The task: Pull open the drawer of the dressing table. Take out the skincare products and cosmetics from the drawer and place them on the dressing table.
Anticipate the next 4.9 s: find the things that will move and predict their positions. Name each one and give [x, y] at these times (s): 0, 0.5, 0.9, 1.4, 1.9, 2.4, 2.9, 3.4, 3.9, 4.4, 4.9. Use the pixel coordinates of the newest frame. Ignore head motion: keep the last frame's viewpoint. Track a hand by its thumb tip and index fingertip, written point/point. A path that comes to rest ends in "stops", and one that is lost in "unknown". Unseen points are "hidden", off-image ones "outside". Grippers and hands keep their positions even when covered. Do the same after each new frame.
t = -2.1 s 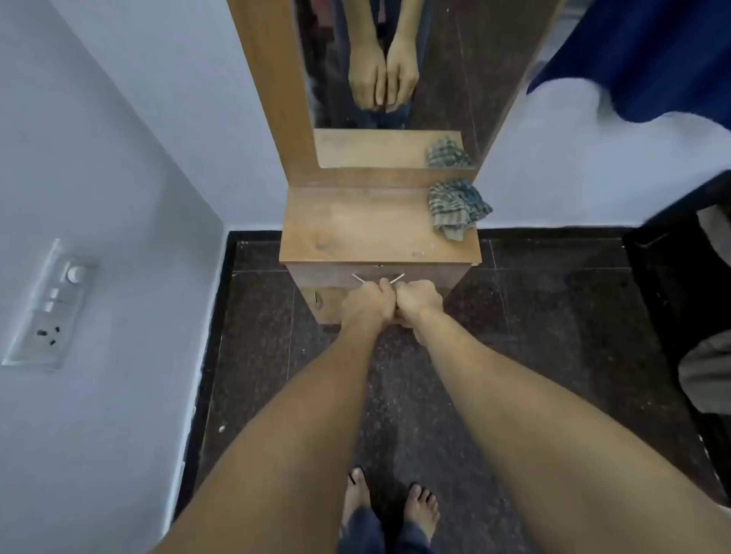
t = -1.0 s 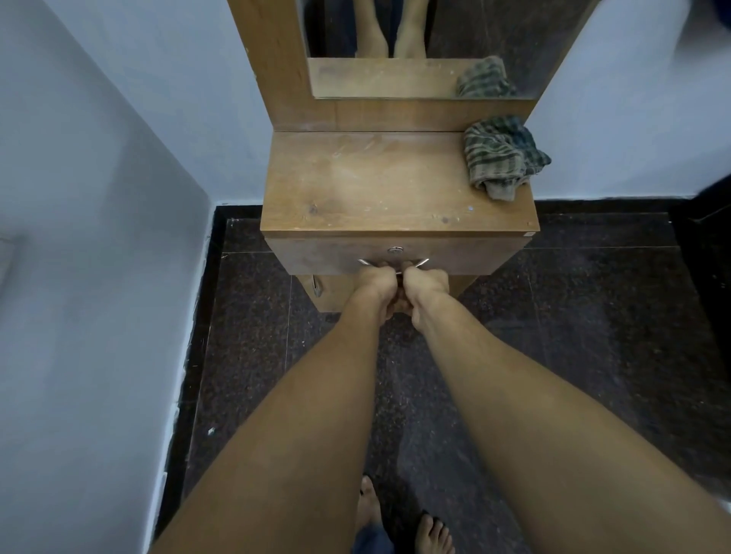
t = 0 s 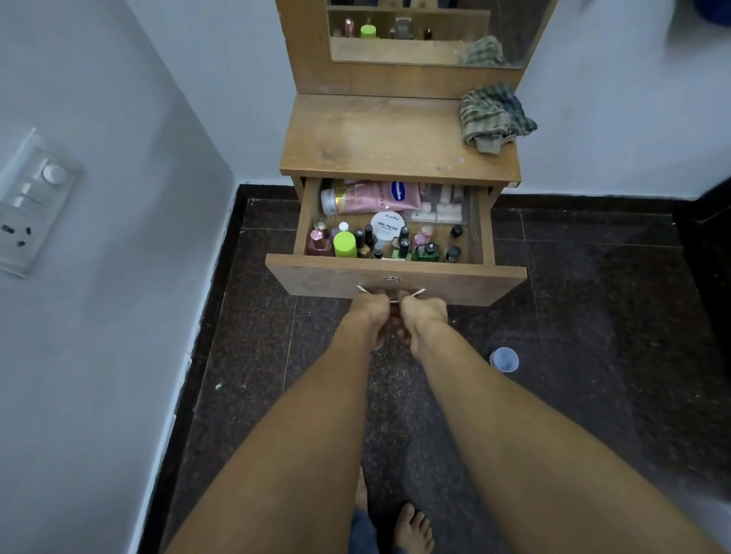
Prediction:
wooden drawer: [394, 242] [395, 256] [394, 267] stops
pink Vaseline tube: [372, 198] [372, 198] [372, 198] [372, 198] [372, 198] [369, 221] [366, 207] [314, 23] [294, 22] [302, 34] [303, 30]
left hand: [379, 295]/[395, 312] [386, 339]/[400, 352] [383, 359]/[399, 371] [382, 340]/[391, 361] [374, 257]/[364, 264] [343, 245]/[336, 207] [346, 238]/[334, 208] [341, 106]/[299, 86] [324, 76]/[287, 72] [324, 87]/[296, 81] [316, 97]/[291, 95]
right hand: [398, 294]/[394, 306] [398, 330]/[395, 340] [400, 345]/[397, 358] [399, 347]/[394, 363] [403, 286]/[398, 306] [417, 222]/[419, 227] [403, 204]/[401, 202] outside outside outside outside

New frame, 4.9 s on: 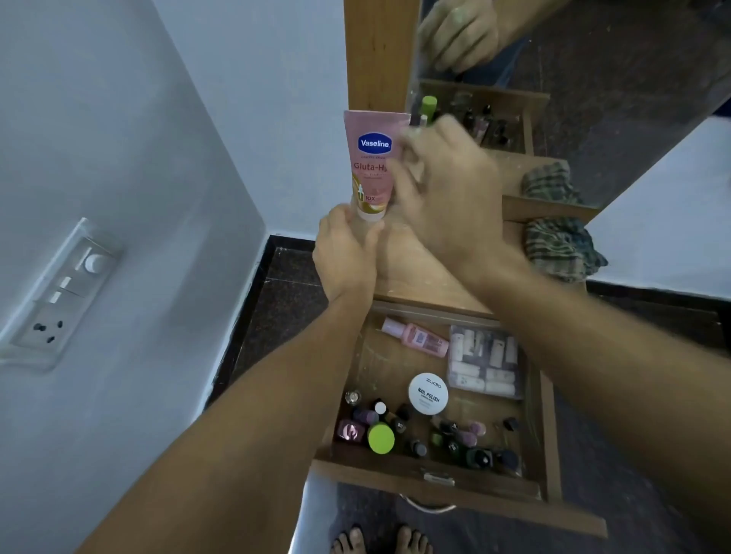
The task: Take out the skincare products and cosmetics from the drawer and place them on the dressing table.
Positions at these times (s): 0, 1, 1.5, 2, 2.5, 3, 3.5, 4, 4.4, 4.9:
pink bottle with white cap: [418, 338] [403, 343] [376, 207] [358, 205] stops
left hand: [378, 221]/[351, 213] [356, 299]/[353, 300] [368, 254]/[349, 234] [355, 231]/[349, 227] [361, 228]/[350, 227] [373, 241]/[348, 237] [377, 311]/[373, 321] [373, 311]/[369, 324] [356, 305]/[355, 327] [354, 302]/[353, 326]
right hand: [398, 156]/[400, 144] [404, 348]/[412, 335] [368, 224]/[373, 214] [349, 214]/[360, 206] [352, 217]/[368, 206] [406, 285]/[414, 278] [426, 399]/[420, 363] [418, 403]/[421, 370] [397, 401]/[377, 390] [390, 406]/[380, 401]

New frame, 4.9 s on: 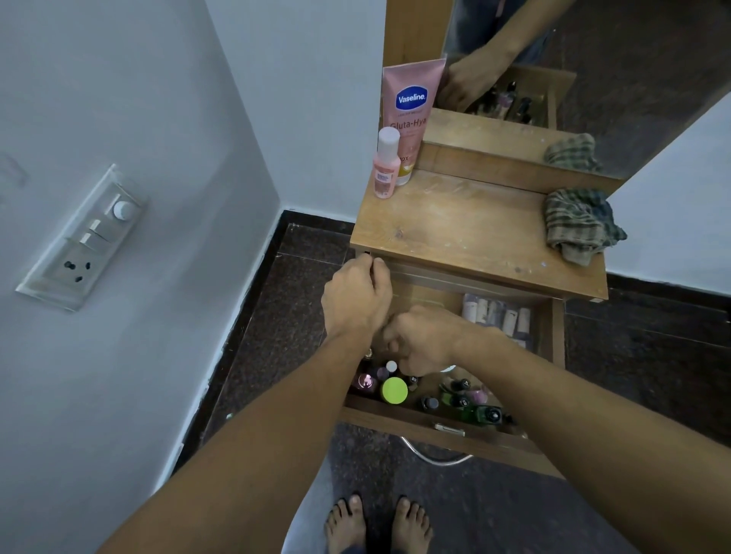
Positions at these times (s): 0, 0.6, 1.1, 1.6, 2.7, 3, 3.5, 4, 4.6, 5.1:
dark nail polish with white cap: [391, 368] [388, 340] [385, 190] [377, 191] [379, 184] stops
nail polish with gold cap: [366, 354] [366, 354] [366, 354] [366, 354] hidden hidden [384, 223] [377, 212] [376, 206] [377, 203]
left hand: [375, 258]/[373, 281] [366, 253]/[367, 272] [387, 207]/[368, 199] [380, 200]/[368, 196] [337, 251]/[338, 250] [341, 250]/[344, 250] [385, 247]/[374, 235] [385, 212]/[369, 209] [385, 219]/[366, 213] [333, 246]/[343, 265]
right hand: [405, 361]/[395, 357] [395, 343]/[391, 338] [389, 186]/[388, 181] [378, 181]/[384, 175] [364, 355]/[375, 348] [360, 352]/[374, 346] [383, 207]/[401, 204] [370, 192]/[390, 168] [384, 196]/[403, 201] [367, 349]/[375, 355]

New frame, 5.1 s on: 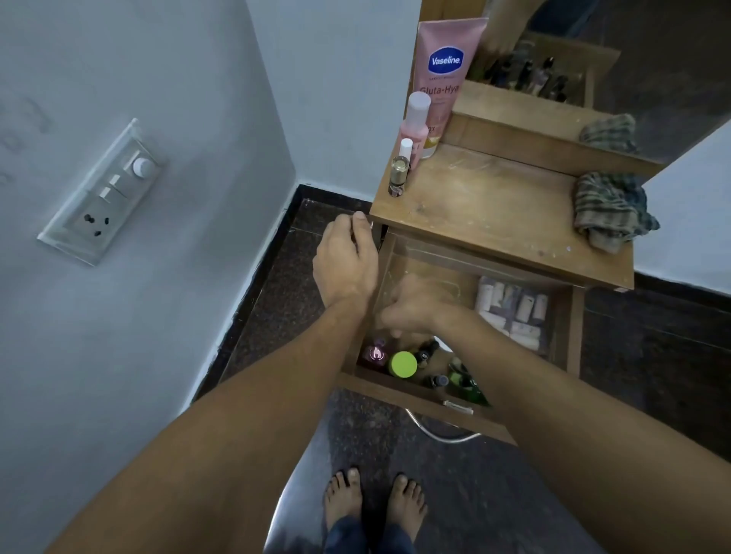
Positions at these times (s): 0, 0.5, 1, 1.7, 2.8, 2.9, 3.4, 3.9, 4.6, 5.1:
purple and blue lip balm: [379, 342] [386, 336] [400, 192] [395, 189] stops
pink perfume bottle with metallic cap: [375, 355] [375, 355] hidden hidden [376, 351] [386, 336] [458, 155] [463, 129] [459, 122] [458, 119]
left hand: [353, 216]/[362, 237] [353, 224]/[361, 243] [413, 216]/[385, 204] [402, 195]/[385, 194] [353, 227]/[359, 234] [356, 226]/[361, 232] [380, 201]/[380, 200] [379, 196]/[380, 195] stops
right hand: [381, 323]/[389, 329] [377, 330]/[387, 331] [392, 171]/[418, 161] [389, 156]/[413, 143] [380, 356]/[388, 352] [384, 338]/[394, 336] [470, 141]/[473, 143] [477, 112]/[473, 108] [471, 106]/[477, 99] [471, 94]/[470, 84]

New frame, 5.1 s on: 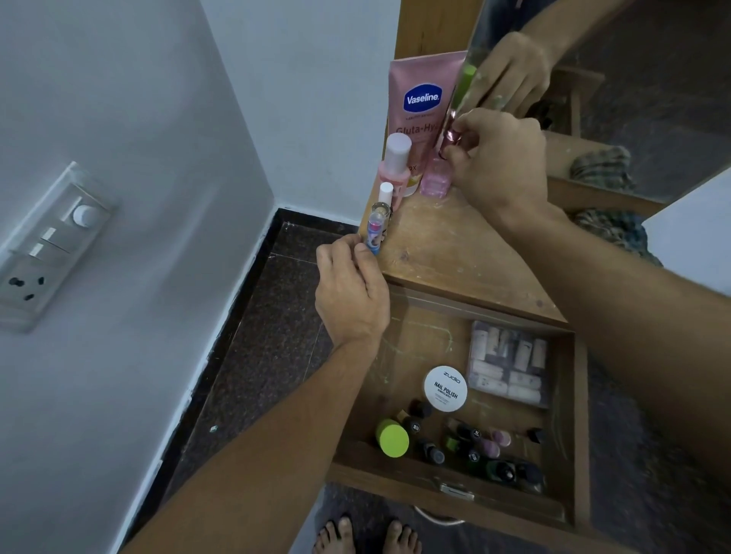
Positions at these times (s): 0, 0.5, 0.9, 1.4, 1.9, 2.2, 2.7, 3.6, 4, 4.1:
lime green bottle: [393, 439] [393, 439] [393, 439] [401, 380] [458, 198] [443, 177] [440, 184] stops
yellow nail polish with black cap: [408, 421] [408, 421] [408, 421] [408, 421] [408, 421] [408, 421] [408, 421] [409, 422] [414, 340] [424, 281]
left hand: [359, 245]/[359, 244] [363, 251]/[359, 246] [363, 271]/[357, 254] [353, 278]/[355, 262] [435, 262]/[432, 232] [438, 249]/[435, 213] [446, 245]/[434, 221] [368, 308]/[377, 299] [367, 302]/[377, 294] [378, 291]/[386, 285]
right hand: [454, 135]/[452, 123] [432, 261]/[430, 249] [417, 457]/[378, 417] [409, 399]/[399, 367] [457, 190]/[465, 180] [443, 166]/[452, 161] [435, 174]/[451, 171] [421, 437]/[418, 435] [419, 340]/[422, 334] [433, 274]/[436, 270]

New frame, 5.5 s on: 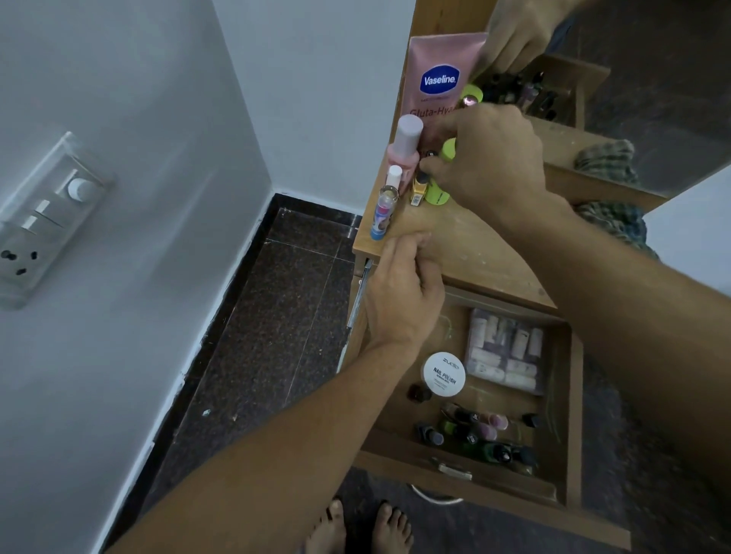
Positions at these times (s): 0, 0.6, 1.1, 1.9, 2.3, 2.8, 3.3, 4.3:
dark brown nail polish with black cap: [419, 392] [419, 392] [421, 396] [419, 197] [410, 199] stops
beige nail polish with black cap: [459, 414] [459, 414] [459, 414] [459, 414] [459, 414] [459, 414] [459, 414] [471, 351]
left hand: [423, 255]/[428, 238] [404, 327]/[410, 319] [400, 333]/[408, 322] [420, 263]/[423, 244] [416, 260]/[421, 242] [409, 266]/[415, 252] [421, 340]/[428, 333] [422, 314]/[429, 303]
right hand: [427, 146]/[431, 132] [423, 384]/[437, 387] [425, 410]/[435, 405] [429, 177]/[428, 171] [415, 180]/[416, 174] [442, 199]/[439, 186] [460, 408]/[459, 381] [476, 348]/[479, 346]

